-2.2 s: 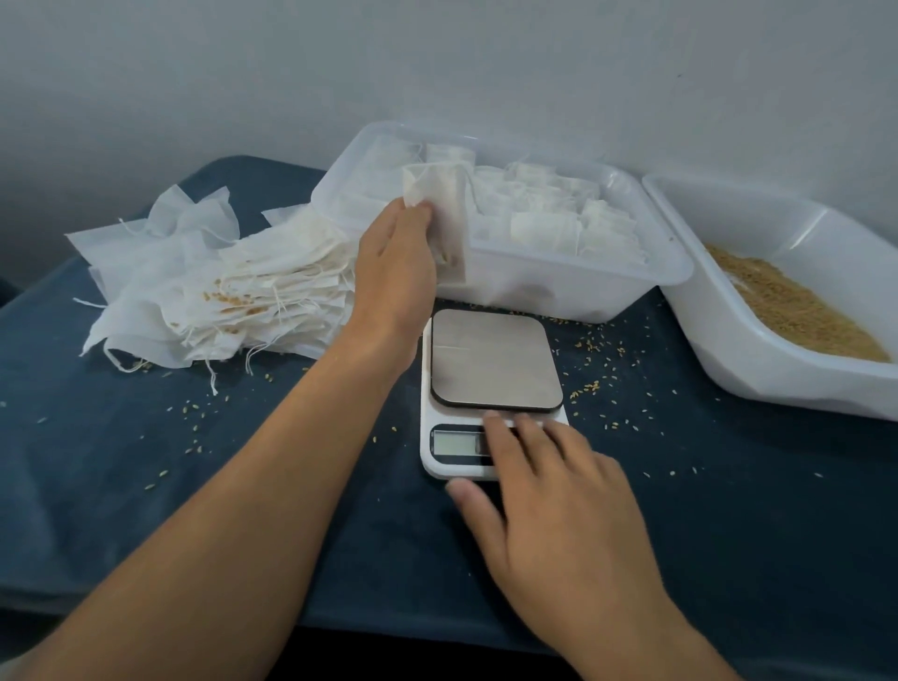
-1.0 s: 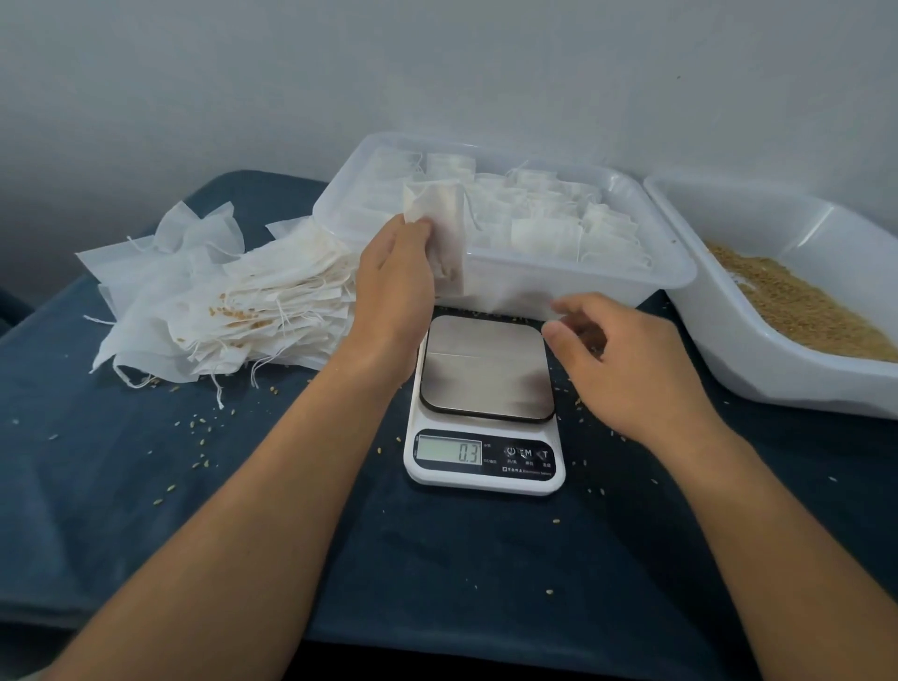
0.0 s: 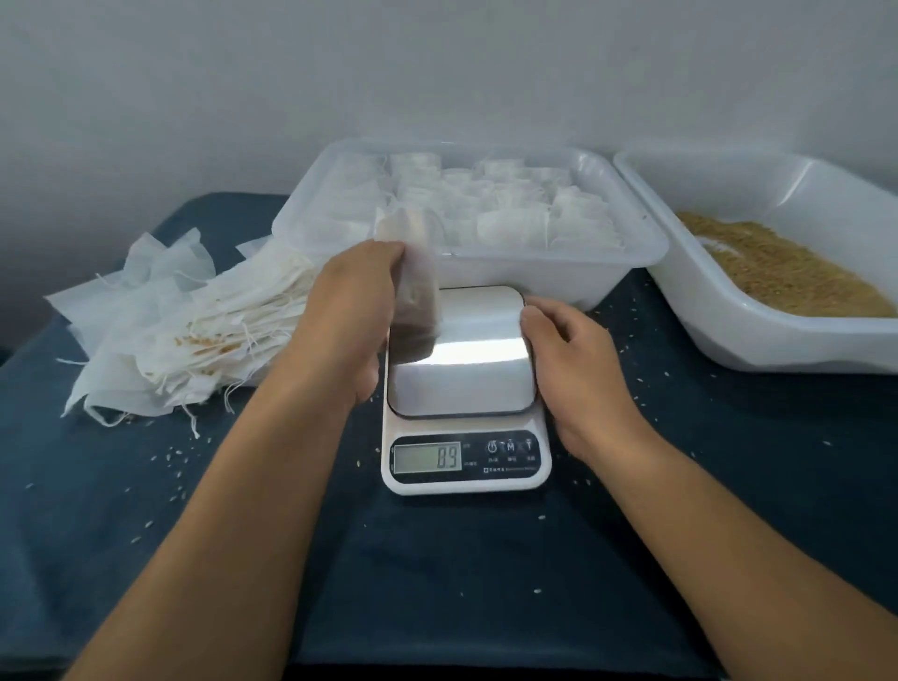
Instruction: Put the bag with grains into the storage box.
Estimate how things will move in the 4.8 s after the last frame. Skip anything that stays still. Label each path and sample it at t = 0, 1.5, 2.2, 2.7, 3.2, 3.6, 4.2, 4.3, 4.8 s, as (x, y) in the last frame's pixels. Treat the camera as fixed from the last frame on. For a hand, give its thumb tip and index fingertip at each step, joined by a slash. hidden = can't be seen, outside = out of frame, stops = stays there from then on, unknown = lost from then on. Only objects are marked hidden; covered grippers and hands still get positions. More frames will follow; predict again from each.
white digital kitchen scale: (464, 389) (478, 403) stops
grain-filled white drawstring bag: (413, 281) (425, 290) (420, 251) (395, 264) (394, 266) (458, 284) (492, 281) (496, 281) (480, 287)
left hand: (402, 258)/(415, 261) (413, 282)/(434, 290) (407, 245)/(424, 252) (386, 260)/(412, 263) (382, 261)/(399, 260) (440, 261)/(475, 267) (468, 260)/(490, 265) (461, 255)/(482, 275) (459, 264)/(459, 291)
right hand: (528, 312)/(510, 300) (514, 298)/(493, 307) (528, 293)/(514, 295) (518, 301)/(506, 296) (526, 296)/(517, 289) (484, 261)/(474, 259) (522, 246)/(521, 258) (526, 248)/(530, 261) (507, 269)/(507, 270)

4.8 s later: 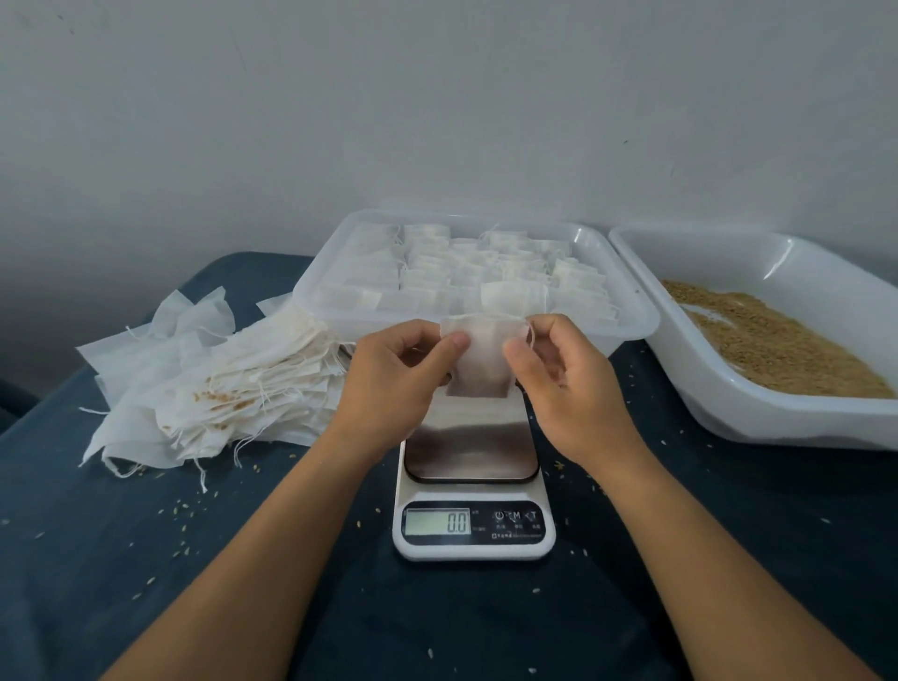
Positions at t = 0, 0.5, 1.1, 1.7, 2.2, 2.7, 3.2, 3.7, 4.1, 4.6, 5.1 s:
grain-filled white drawstring bag: (481, 355) (476, 400) (475, 398) (475, 398) (475, 398) (475, 398) (473, 399) (476, 362) (464, 357) (477, 353) (430, 267)
left hand: (463, 334)/(461, 359) (450, 368)/(441, 385) (399, 351)/(401, 368) (400, 371)/(400, 388) (401, 372)/(403, 386) (408, 365)/(410, 376) (442, 360)/(434, 385) (451, 347)/(439, 373) (440, 330)/(436, 351) (446, 328)/(445, 342) (403, 334)/(413, 346)
right hand: (506, 340)/(507, 340) (487, 385)/(489, 350) (550, 366)/(539, 377) (545, 374)/(536, 384) (542, 371)/(533, 382) (520, 360)/(511, 382) (496, 375)/(494, 384) (502, 340)/(500, 352) (471, 350)/(475, 317) (491, 320)/(482, 323) (446, 230)/(439, 243)

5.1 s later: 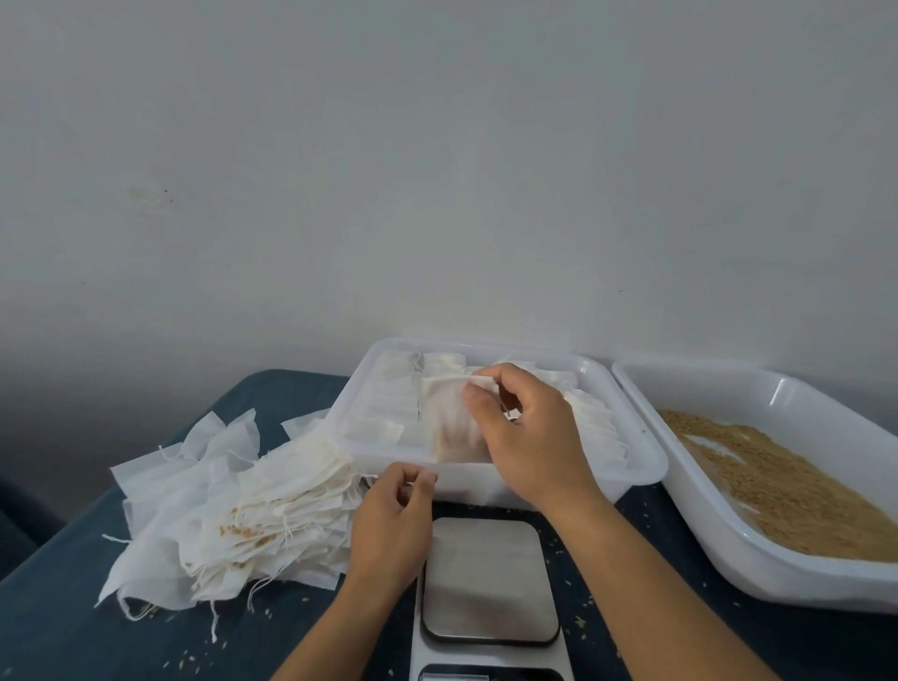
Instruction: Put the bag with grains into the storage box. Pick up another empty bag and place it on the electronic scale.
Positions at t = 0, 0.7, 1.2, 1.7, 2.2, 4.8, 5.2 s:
grain-filled white drawstring bag: (456, 418) (376, 412) (393, 403) (401, 407) (410, 395) (395, 417) (395, 417)
left hand: (424, 471)/(433, 483) (422, 488)/(427, 507) (427, 492)/(434, 500) stops
right hand: (471, 387)/(465, 400) (397, 381)/(394, 395) (416, 375)/(408, 386) (428, 378)/(414, 383) (435, 370)/(419, 376) unknown

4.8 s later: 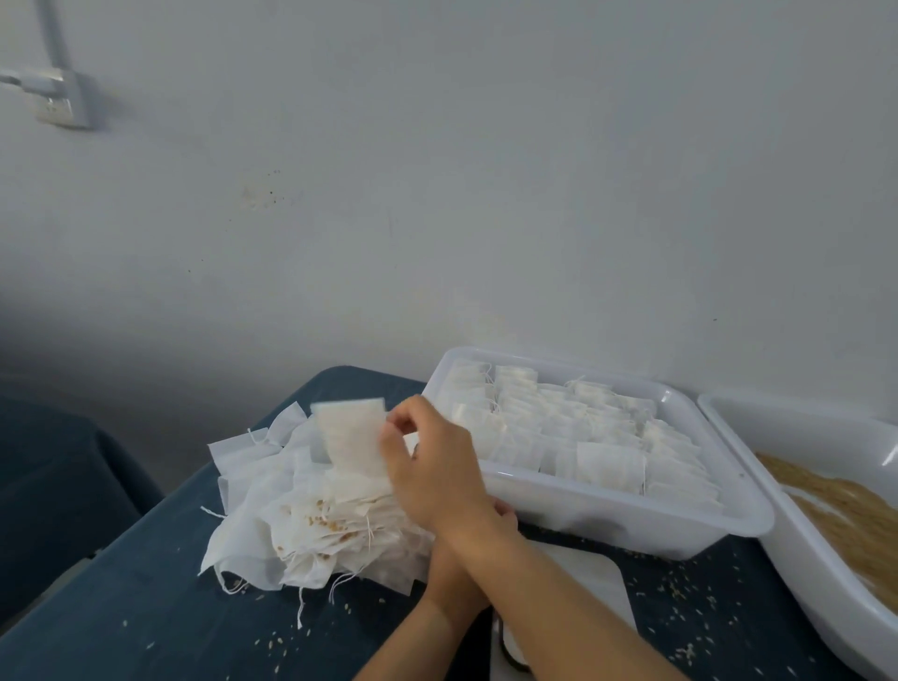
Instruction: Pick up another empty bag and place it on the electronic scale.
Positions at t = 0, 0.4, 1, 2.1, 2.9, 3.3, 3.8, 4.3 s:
white drawstring bag: hidden hidden (600, 526) (621, 506) (640, 514) (625, 519) (624, 520) (618, 498)
white drawstring bag: hidden hidden (586, 541) (363, 477) (370, 482) stops

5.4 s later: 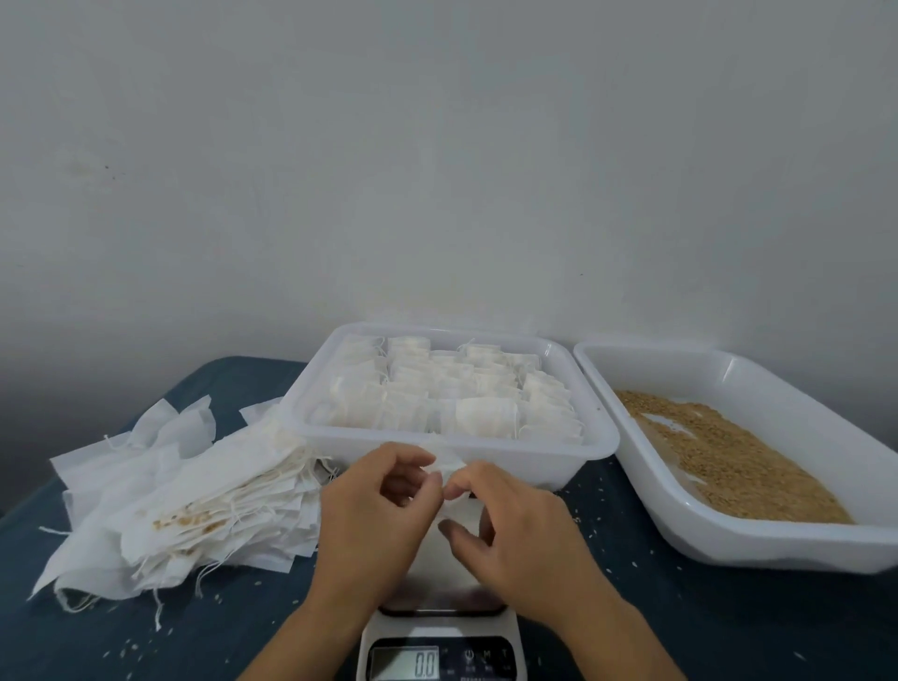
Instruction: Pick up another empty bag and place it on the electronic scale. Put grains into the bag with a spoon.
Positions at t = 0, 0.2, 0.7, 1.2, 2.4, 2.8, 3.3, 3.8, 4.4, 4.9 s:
white drawstring bag: (446, 484) (450, 506) (455, 500) (494, 502) (513, 509) (519, 505) (516, 506) (502, 490) (471, 473) (415, 460)
clear plastic scoop: hidden hidden hidden hidden (687, 433) (684, 439) (680, 446) (661, 419) (662, 360) (531, 427)
left hand: (434, 477)/(434, 463) (446, 477)/(444, 464) (470, 511)/(482, 482) (524, 550)/(533, 536) (548, 527)/(536, 491) (549, 526)/(541, 491) (550, 530)/(545, 496) (537, 512)/(530, 479) (500, 486)/(494, 461) (447, 468)/(437, 446)
right hand: (440, 529)/(445, 500) (449, 524)/(445, 501) (462, 509)/(462, 513) (507, 453)/(497, 519) (730, 450)/(737, 451) (841, 472)/(834, 472) (691, 464)/(702, 465) (674, 430)/(684, 443) (674, 375)/(683, 386) (589, 451)/(572, 410)

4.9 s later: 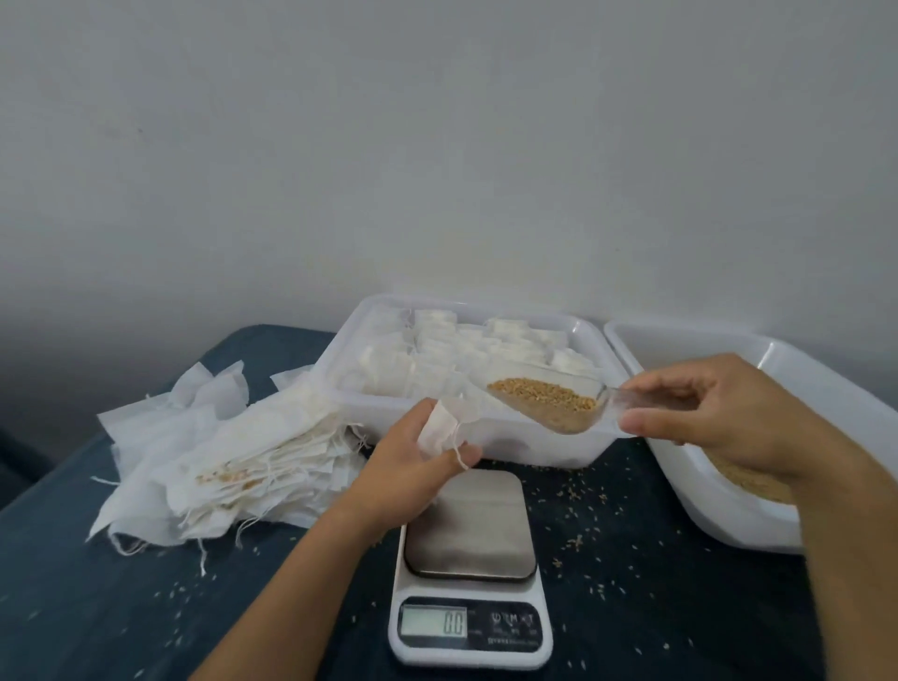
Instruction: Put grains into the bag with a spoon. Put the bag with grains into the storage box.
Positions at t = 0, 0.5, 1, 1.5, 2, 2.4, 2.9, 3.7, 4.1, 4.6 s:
white drawstring bag: (448, 431) (454, 441) (461, 445) (462, 447) (462, 447) (460, 447) (456, 444) (449, 439) (467, 479) (479, 427)
clear plastic scoop: (568, 403) (558, 417) (554, 417) (553, 416) (552, 416) (553, 416) (553, 414) (528, 389) (484, 339) (484, 303)
left hand: (479, 441)/(469, 418) (485, 453)/(467, 438) (487, 460)/(473, 445) (489, 463)/(478, 444) (489, 462)/(478, 441) (489, 462)/(479, 441) (488, 456)/(474, 442) (485, 452)/(484, 430) (512, 483)/(524, 467) (478, 412)/(483, 424)
right hand: (629, 430)/(611, 388) (625, 428)/(596, 378) (609, 421)/(597, 392) (609, 420)/(597, 390) (607, 418)/(596, 387) (609, 417)/(599, 388) (619, 423)/(606, 390) (564, 452)/(569, 438) (489, 432)/(516, 425) (500, 387)/(523, 390)

